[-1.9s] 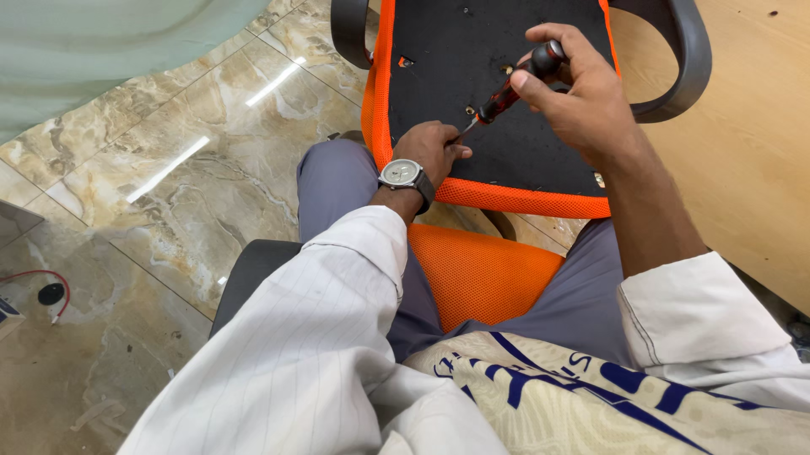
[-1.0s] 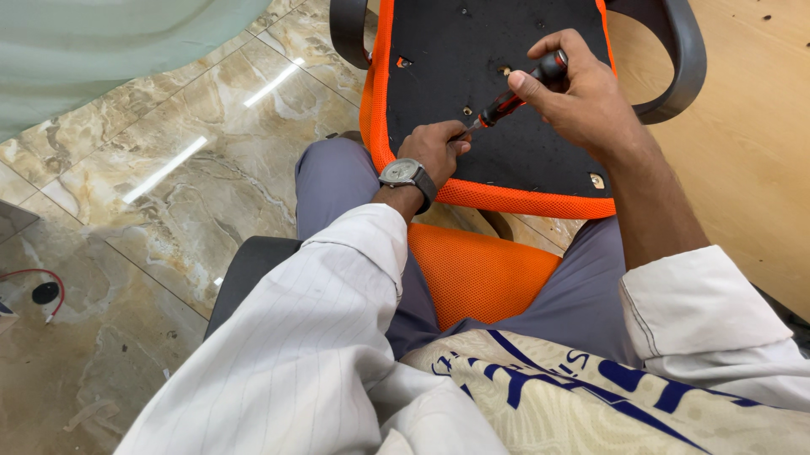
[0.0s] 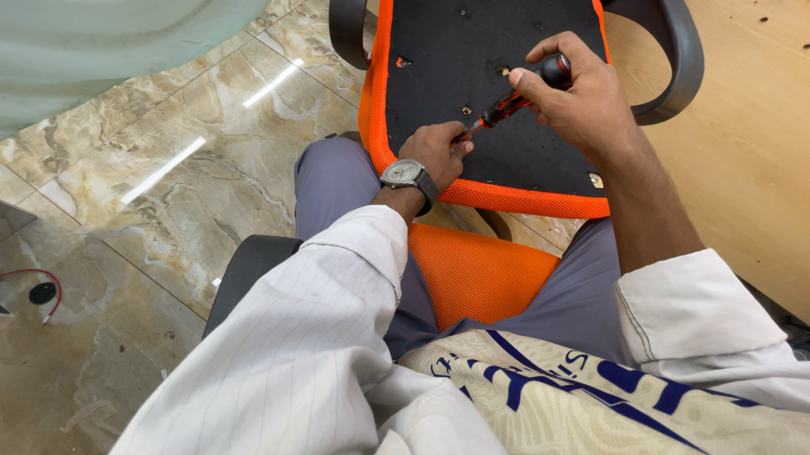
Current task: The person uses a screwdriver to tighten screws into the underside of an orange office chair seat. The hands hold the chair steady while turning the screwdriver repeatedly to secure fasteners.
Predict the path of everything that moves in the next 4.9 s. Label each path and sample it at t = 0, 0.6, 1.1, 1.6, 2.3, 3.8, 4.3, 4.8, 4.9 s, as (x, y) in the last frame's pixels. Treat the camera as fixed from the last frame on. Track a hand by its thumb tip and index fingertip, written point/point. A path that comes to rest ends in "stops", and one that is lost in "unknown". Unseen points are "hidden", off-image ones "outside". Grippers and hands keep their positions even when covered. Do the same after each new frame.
red and black screwdriver: (513, 101) (509, 100) (510, 96) (511, 94) (507, 92) (550, 168) (549, 157) (542, 165) (534, 165)
left hand: (471, 142)/(465, 143) (464, 145)/(460, 146) (464, 143)/(459, 144) (451, 143)/(465, 140) (463, 146)/(457, 146) (443, 161)/(453, 131) (440, 166)/(445, 135) (408, 95)/(369, 85) (389, 94)/(362, 111)
right hand: (515, 75)/(529, 64) (510, 80)/(531, 40) (516, 80)/(534, 48) (519, 93)/(525, 39) (514, 92)/(528, 21) (498, 195)/(478, 138) (492, 150)/(498, 133) (483, 153)/(492, 141) (484, 154)/(496, 147)

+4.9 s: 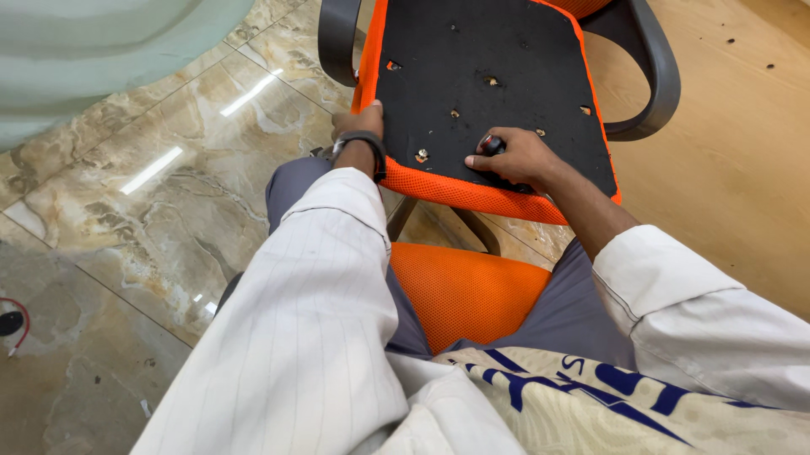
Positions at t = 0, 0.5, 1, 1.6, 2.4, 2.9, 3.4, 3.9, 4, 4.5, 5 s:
red and black screwdriver: (518, 176) (514, 159) (540, 168) (537, 184) (530, 119) (535, 121) (539, 121) (533, 119) (530, 116) (535, 120) (537, 115)
orange chair seat with black underside: (485, 97) (487, 95) (507, 106) stops
orange office chair with dark armrests: (492, 97) (493, 97) (509, 106) stops
left hand: (376, 105)/(349, 121) (352, 115)/(369, 125) (360, 121)/(372, 131) (424, 112)/(394, 119) (468, 198)/(472, 190) (474, 198)/(475, 185) (484, 190)/(485, 174) (484, 192)/(480, 181) (489, 182)/(489, 163) (488, 179)/(487, 171) (485, 182)/(478, 170)
right hand: (469, 164)/(481, 158) (460, 161)/(475, 138) (491, 182)/(501, 156) (505, 159)/(505, 145) (536, 84)/(568, 53) (535, 94)/(568, 52) (561, 103)/(578, 64) (532, 124)/(537, 94) (534, 125)/(536, 94) (514, 148)/(520, 119) (523, 115)/(531, 88)

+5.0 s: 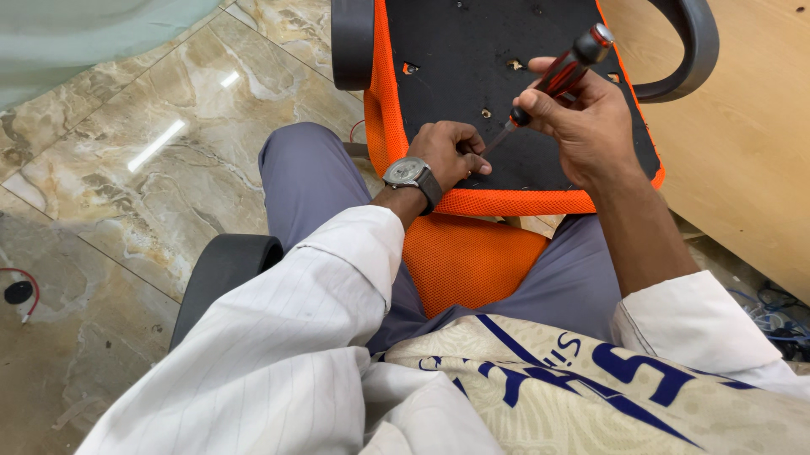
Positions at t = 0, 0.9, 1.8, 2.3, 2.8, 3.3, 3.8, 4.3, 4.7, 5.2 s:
left hand: (487, 166)/(480, 154) (485, 155)/(487, 156) (490, 153)/(501, 152) (486, 156)/(498, 134) (488, 157)/(496, 153) (498, 156)/(502, 154) stops
right hand: (528, 95)/(535, 65) (530, 109)/(535, 56) (503, 105)/(537, 84) (519, 110)/(540, 81) (521, 113)/(531, 76) (528, 107)/(540, 54) (538, 107)/(553, 48) (544, 108)/(560, 54) (523, 121)/(537, 93) (513, 107)/(536, 98)

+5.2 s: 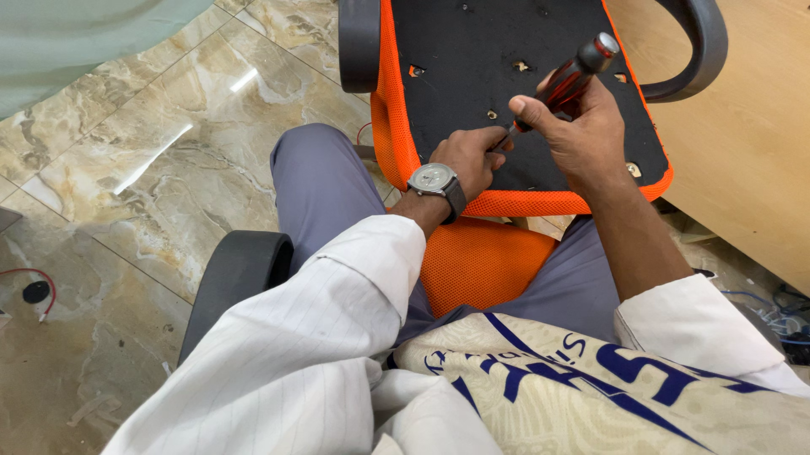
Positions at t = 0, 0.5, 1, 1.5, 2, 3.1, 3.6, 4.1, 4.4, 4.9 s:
left hand: (501, 158)/(505, 151) (492, 157)/(502, 147) (496, 162)/(495, 157) (486, 161)/(489, 160) (491, 159)/(500, 154) (490, 156)/(499, 151) (494, 169)/(493, 163) (495, 175)/(492, 164) (501, 166)/(500, 153) (498, 167)/(485, 165)
right hand: (518, 108)/(541, 99) (535, 96)/(556, 73) (538, 104)/(554, 66) (551, 106)/(558, 62) (536, 99)/(551, 65) (539, 103)/(552, 65) (527, 102)/(547, 58) (541, 119)/(550, 70) (534, 111)/(557, 63) (531, 116)/(547, 65)

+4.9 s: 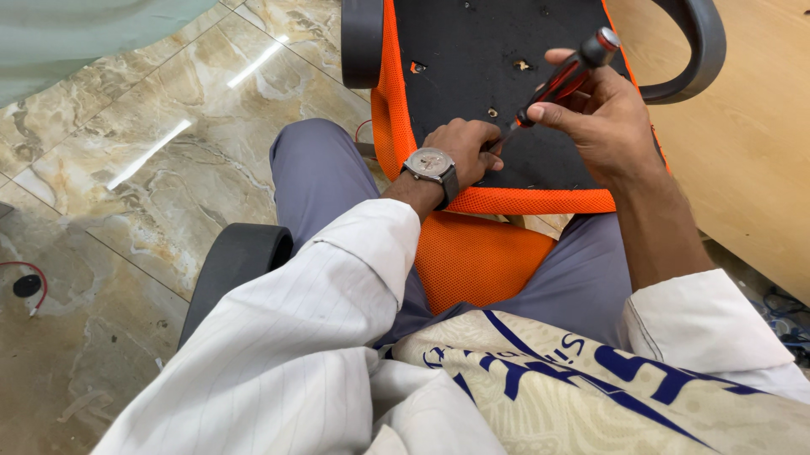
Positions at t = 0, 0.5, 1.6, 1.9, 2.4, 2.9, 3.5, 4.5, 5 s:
red and black screwdriver: (549, 92) (556, 98) (546, 93) (545, 92) (548, 94) (546, 92) (536, 82) (548, 93) (540, 87)
left hand: (500, 164)/(487, 162) (494, 164)/(489, 156) (492, 162)/(484, 157) (490, 159)/(490, 155) (489, 157)/(494, 152) (494, 158)/(493, 139) (492, 153)/(492, 140) (494, 156)/(489, 152) (497, 162)/(485, 155)
right hand: (535, 113)/(552, 62) (513, 129)/(526, 93) (513, 120)/(517, 96) (534, 123)/(534, 83) (526, 126)/(533, 73) (524, 127)/(532, 76) (522, 117)/(527, 76) (526, 111)/(527, 90) (528, 122)/(530, 81)

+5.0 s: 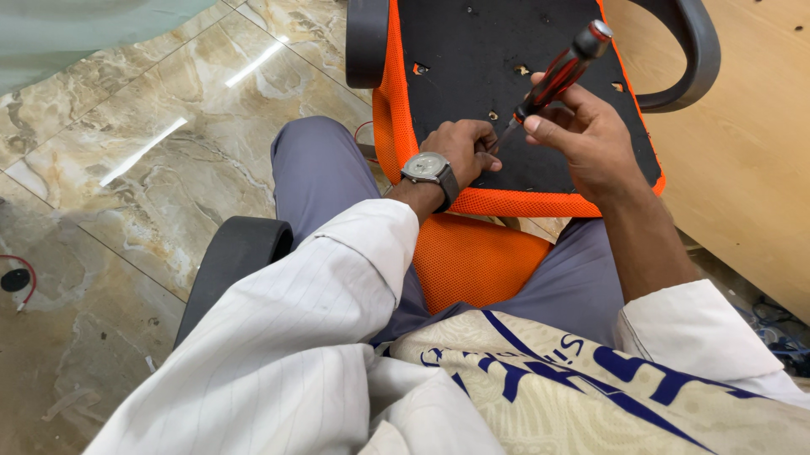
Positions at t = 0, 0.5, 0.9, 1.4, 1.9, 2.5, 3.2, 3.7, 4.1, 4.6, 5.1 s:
red and black screwdriver: (545, 90) (546, 96) (557, 102) (550, 94) (551, 92) (558, 98) (555, 94) (551, 86) (542, 82) (555, 89) (558, 95)
left hand: (500, 164)/(488, 156) (492, 160)/(495, 157) (502, 161)/(502, 153) (507, 162)/(492, 155) (506, 151)/(501, 145) (499, 162)/(496, 155) (502, 162)/(498, 157) (499, 162)/(496, 154) (503, 165)/(493, 156) (499, 159)/(498, 151) (498, 161)/(498, 151)
right hand: (532, 124)/(535, 84) (533, 128)/(532, 87) (518, 132)/(530, 85) (518, 116)/(525, 90) (522, 107)/(527, 90) (523, 120)/(539, 89) (530, 117)/(550, 70) (530, 104)/(542, 68) (522, 114)/(530, 89) (524, 119)/(545, 70) (525, 121)/(549, 74)

